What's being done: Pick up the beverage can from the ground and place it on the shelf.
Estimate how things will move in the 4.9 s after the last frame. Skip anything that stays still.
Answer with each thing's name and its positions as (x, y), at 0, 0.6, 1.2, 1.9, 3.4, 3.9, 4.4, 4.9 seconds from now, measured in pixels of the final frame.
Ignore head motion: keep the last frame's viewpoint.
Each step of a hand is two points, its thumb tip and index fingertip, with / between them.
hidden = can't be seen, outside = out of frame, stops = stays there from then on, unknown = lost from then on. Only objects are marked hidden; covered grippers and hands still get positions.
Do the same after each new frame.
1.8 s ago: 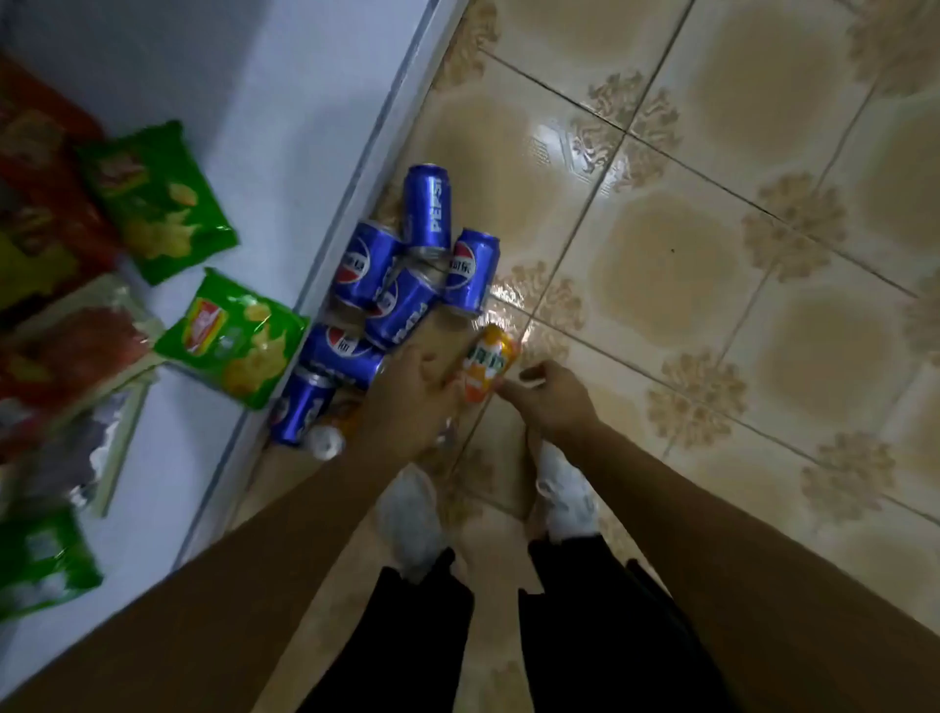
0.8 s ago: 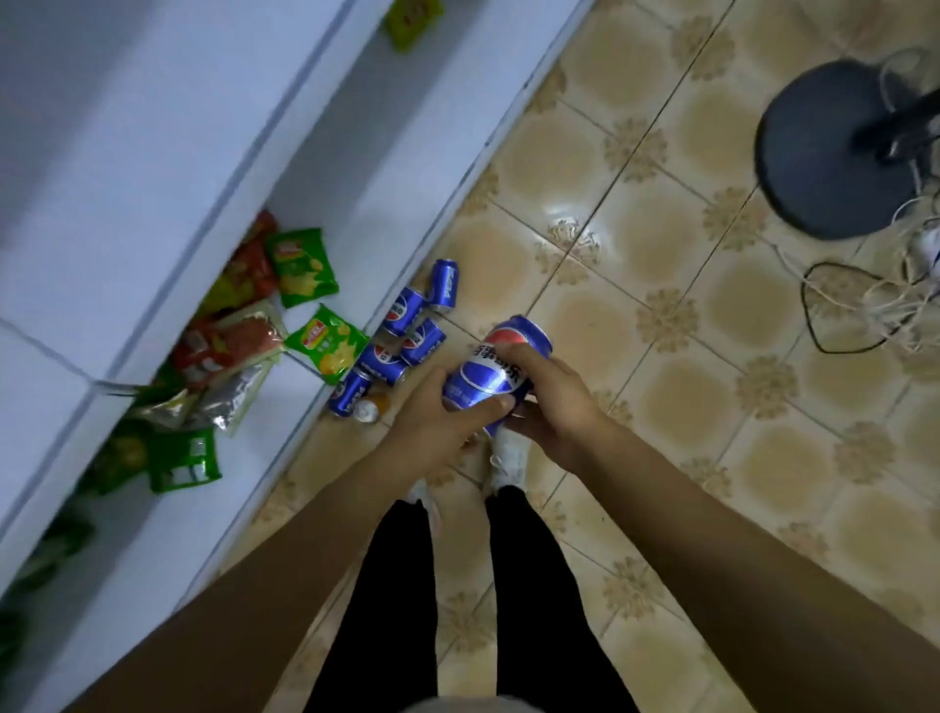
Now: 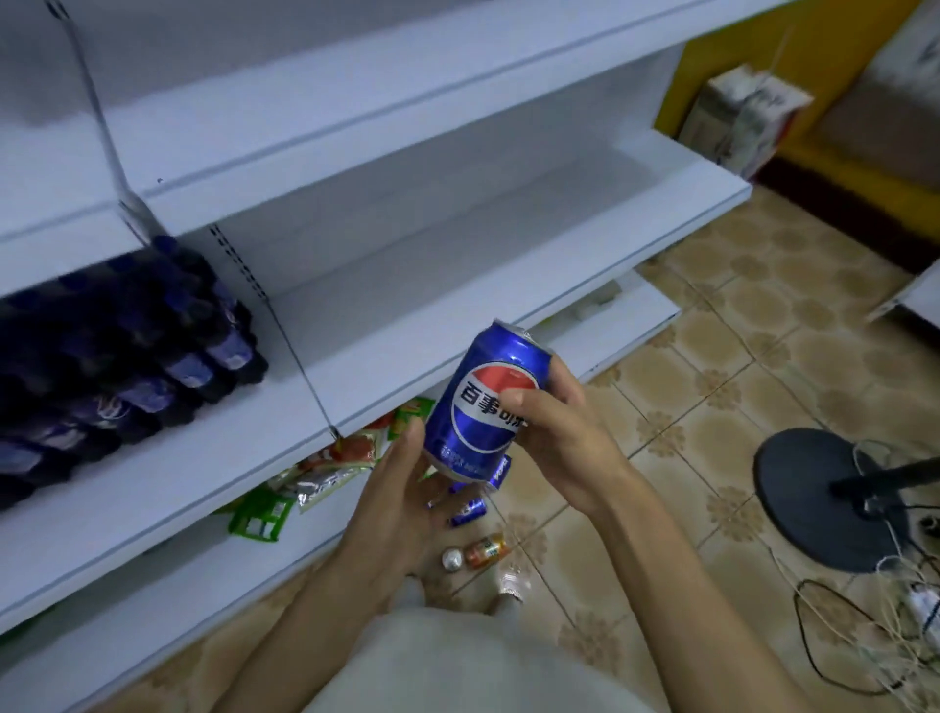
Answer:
blue Pepsi can: (486, 403) (355, 340) outside outside outside stops
left hand: (434, 423)/(466, 420) (279, 371)/(403, 338) outside outside outside (4, 138)/outside (519, 200)/(497, 152) (504, 488)/(486, 462)
right hand: (496, 406)/(491, 358) (378, 380)/(336, 244) outside outside outside (17, 77)/(78, 4) (561, 144)/(606, 98) (560, 454)/(585, 444)

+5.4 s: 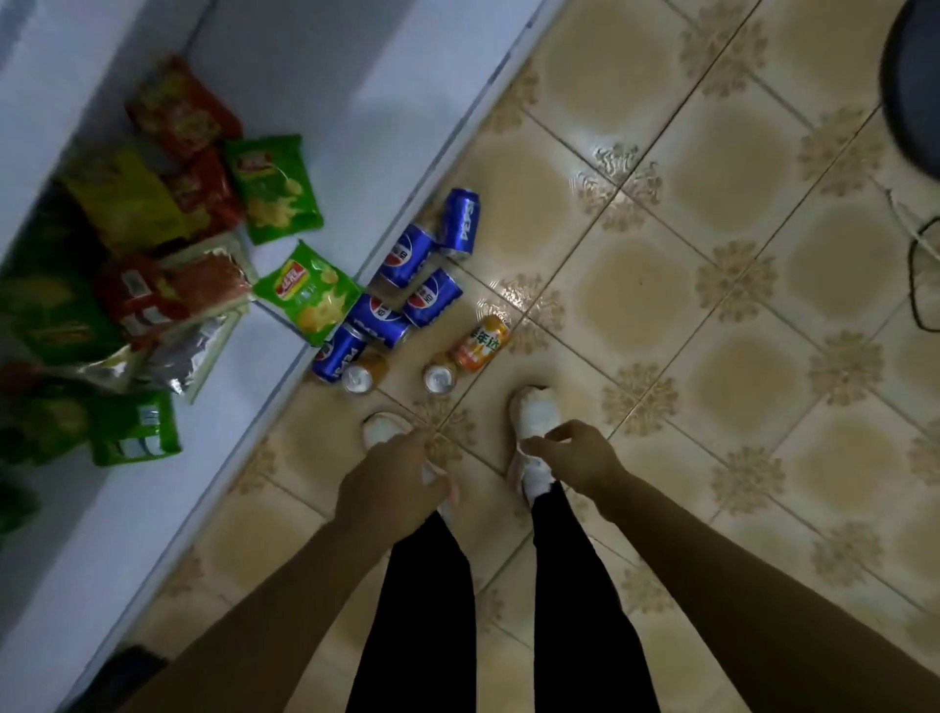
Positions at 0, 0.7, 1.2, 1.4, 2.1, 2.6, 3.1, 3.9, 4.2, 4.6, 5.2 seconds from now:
orange Mirinda can: (480, 343) (493, 332) (557, 360) (686, 456) hidden hidden hidden hidden hidden hidden hidden
left hand: (452, 476)/(434, 435) (485, 352)/(473, 326) (545, 413)/(504, 361) (665, 586)/(553, 454) unknown
right hand: (524, 448)/(551, 470) (473, 325)/(489, 341) (552, 333)/(548, 356) (669, 391)/(640, 407) unknown

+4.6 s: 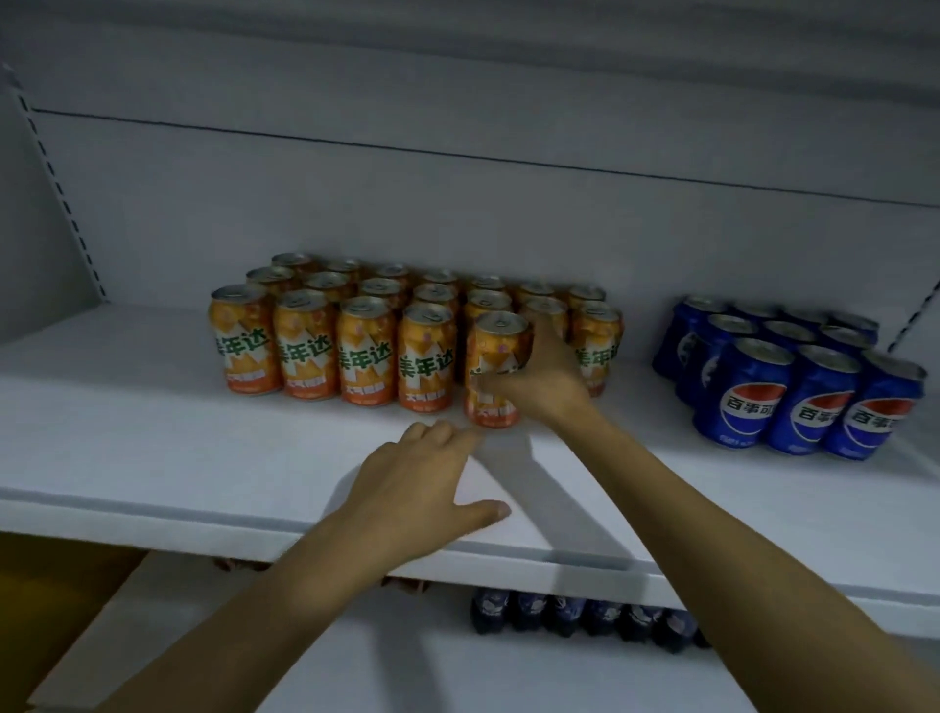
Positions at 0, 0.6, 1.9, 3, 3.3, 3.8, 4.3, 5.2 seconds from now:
left hand: (513, 497)/(493, 414) (494, 507)/(490, 451) outside outside outside outside outside outside
right hand: (472, 375)/(512, 318) (462, 380)/(509, 324) outside outside outside outside outside outside

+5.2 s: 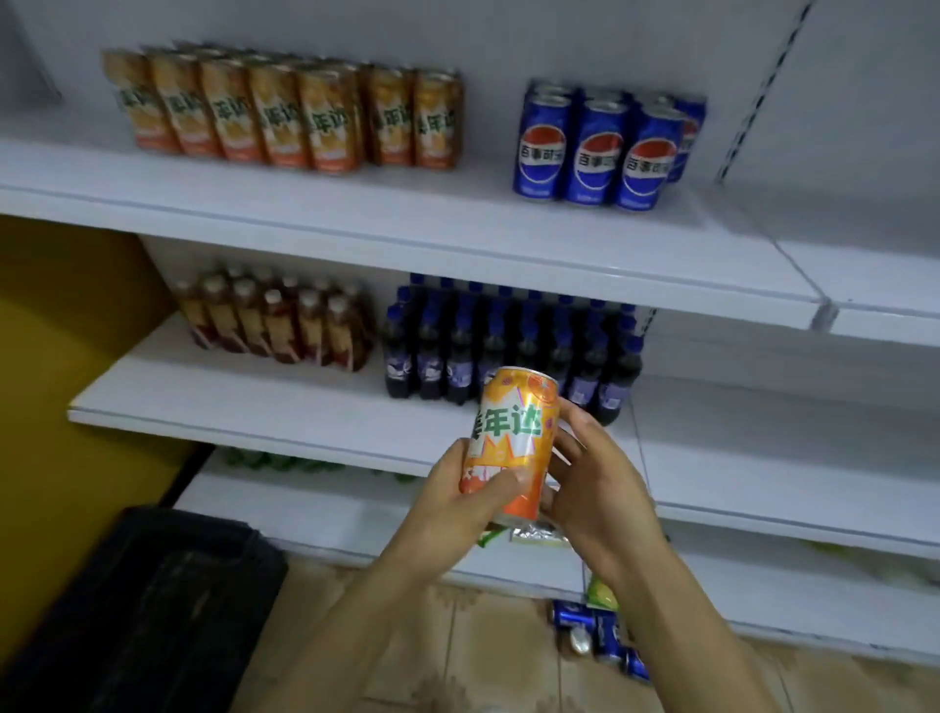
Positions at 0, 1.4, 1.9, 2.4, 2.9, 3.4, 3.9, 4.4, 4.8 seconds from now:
orange Mirinda can: (510, 444) (386, 130) (390, 138) (381, 130) stops
left hand: (532, 480)/(515, 449) (355, 185)/(348, 147) (338, 196)/(346, 179) (346, 192)/(358, 175) (570, 331)/(589, 298) (594, 688)/(601, 640) (593, 625)/(596, 604) (589, 650)/(598, 638) (568, 651)/(589, 640)
right hand: (558, 417)/(530, 407) (348, 124)/(393, 89) (344, 130)/(392, 94) (345, 130)/(394, 114) (584, 307)/(673, 287) outside (605, 698)/outside (591, 679)/(592, 700) (569, 691)/(575, 700)

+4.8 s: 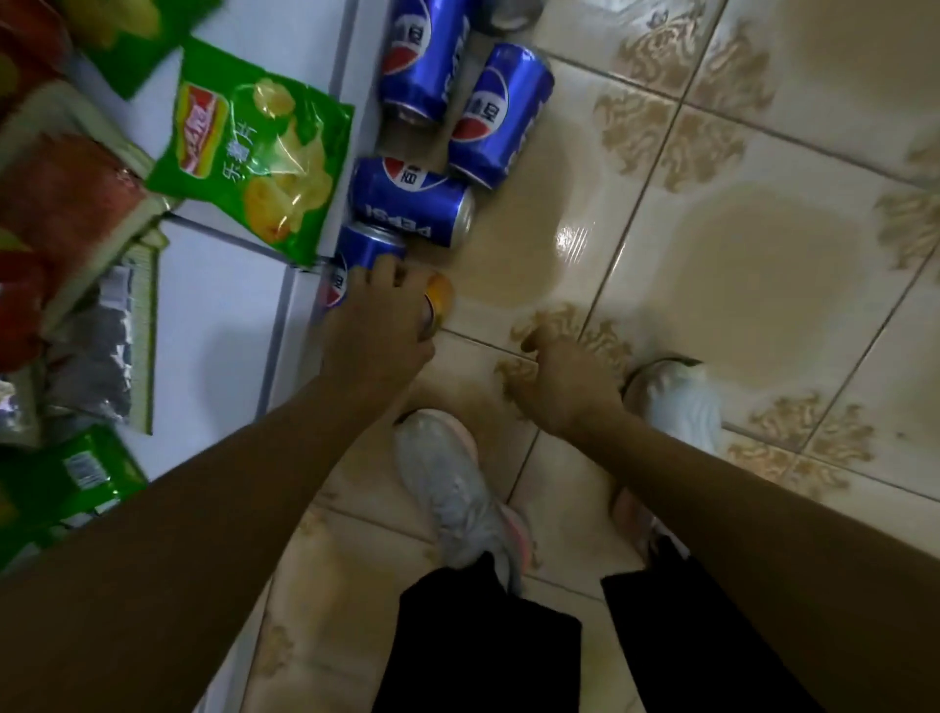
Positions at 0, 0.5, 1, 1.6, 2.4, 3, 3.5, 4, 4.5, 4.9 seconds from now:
orange Mirinda can: (427, 304) (636, 638) hidden hidden hidden hidden hidden hidden hidden hidden
right hand: (508, 368)/(526, 341) outside/(740, 405) unknown

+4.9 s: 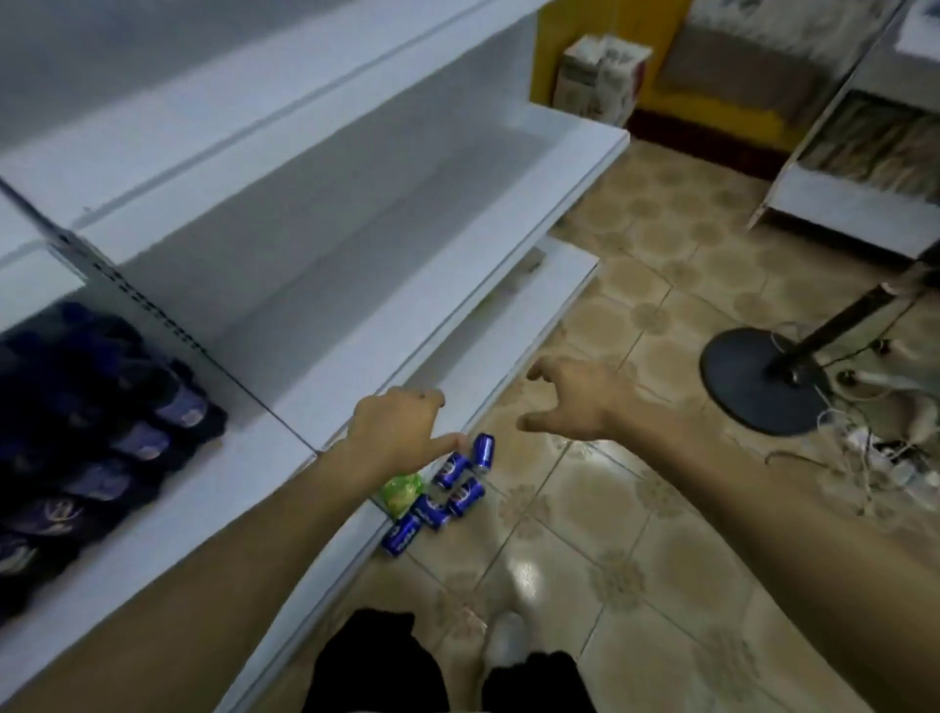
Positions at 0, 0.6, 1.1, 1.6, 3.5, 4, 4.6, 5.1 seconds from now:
blue Pepsi can: (466, 495) (466, 495) (470, 496) (477, 519) hidden outside outside outside
left hand: (471, 433)/(440, 402) (433, 569)/(431, 556) (470, 513)/(463, 488) (482, 524)/(471, 516) unknown
right hand: (512, 417)/(528, 370) (468, 570)/(483, 574) (469, 498)/(479, 509) (487, 508)/(484, 523) unknown

